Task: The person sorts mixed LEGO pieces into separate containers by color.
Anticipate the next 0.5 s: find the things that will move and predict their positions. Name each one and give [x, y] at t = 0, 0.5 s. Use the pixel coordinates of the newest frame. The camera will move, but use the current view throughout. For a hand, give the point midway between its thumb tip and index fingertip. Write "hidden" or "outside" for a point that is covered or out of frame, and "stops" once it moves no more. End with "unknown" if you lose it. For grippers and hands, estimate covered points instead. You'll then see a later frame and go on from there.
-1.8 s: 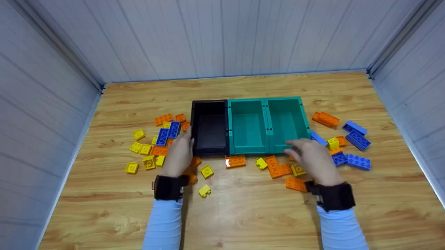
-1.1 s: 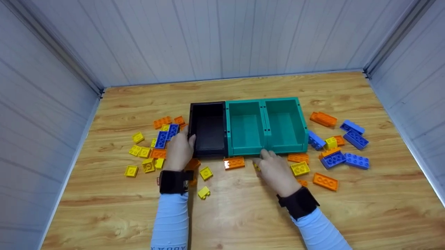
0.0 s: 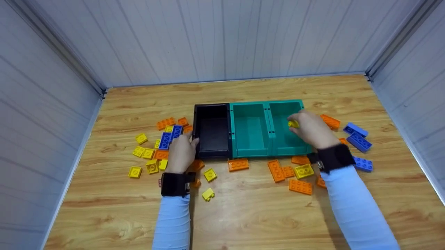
right hand: [287, 125] [275, 119]

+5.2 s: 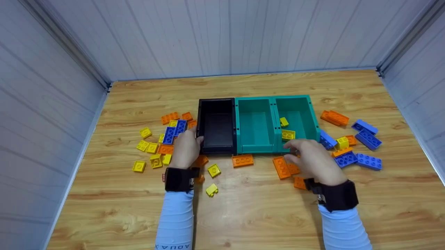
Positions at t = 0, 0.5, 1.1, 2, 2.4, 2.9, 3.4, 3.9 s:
long orange brick: [281, 167] [280, 167] [278, 166] [265, 144] [250, 127] [251, 130] [255, 134] [255, 134]
right hand: [282, 151] [274, 161] [273, 164] [257, 146] [247, 127] [246, 128] [237, 164] [239, 169]

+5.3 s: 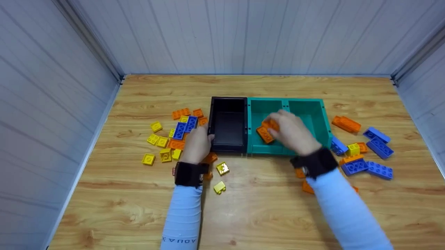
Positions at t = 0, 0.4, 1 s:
long orange brick: [270, 124] [260, 115] [267, 122]
right hand: [263, 127] [257, 115] [269, 109]

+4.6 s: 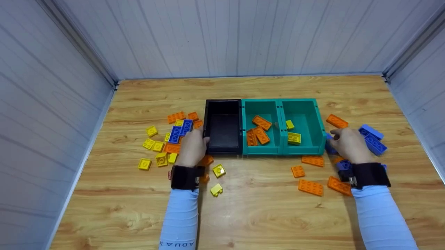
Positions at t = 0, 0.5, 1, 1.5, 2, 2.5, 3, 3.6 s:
long blue brick: [331, 144] [333, 140] [334, 118] [246, 119] [218, 127] [222, 138] stops
right hand: [327, 135] [329, 132] [332, 110] [243, 112] [217, 127] [223, 117] [301, 94] [314, 103]

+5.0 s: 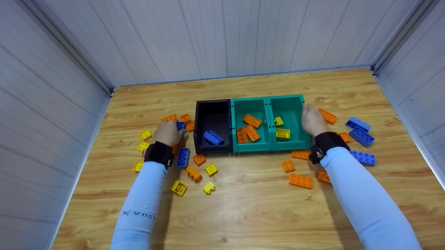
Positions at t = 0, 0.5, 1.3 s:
long blue brick: [180, 126] [184, 126] [218, 111]
left hand: [179, 129] [180, 127] [210, 108]

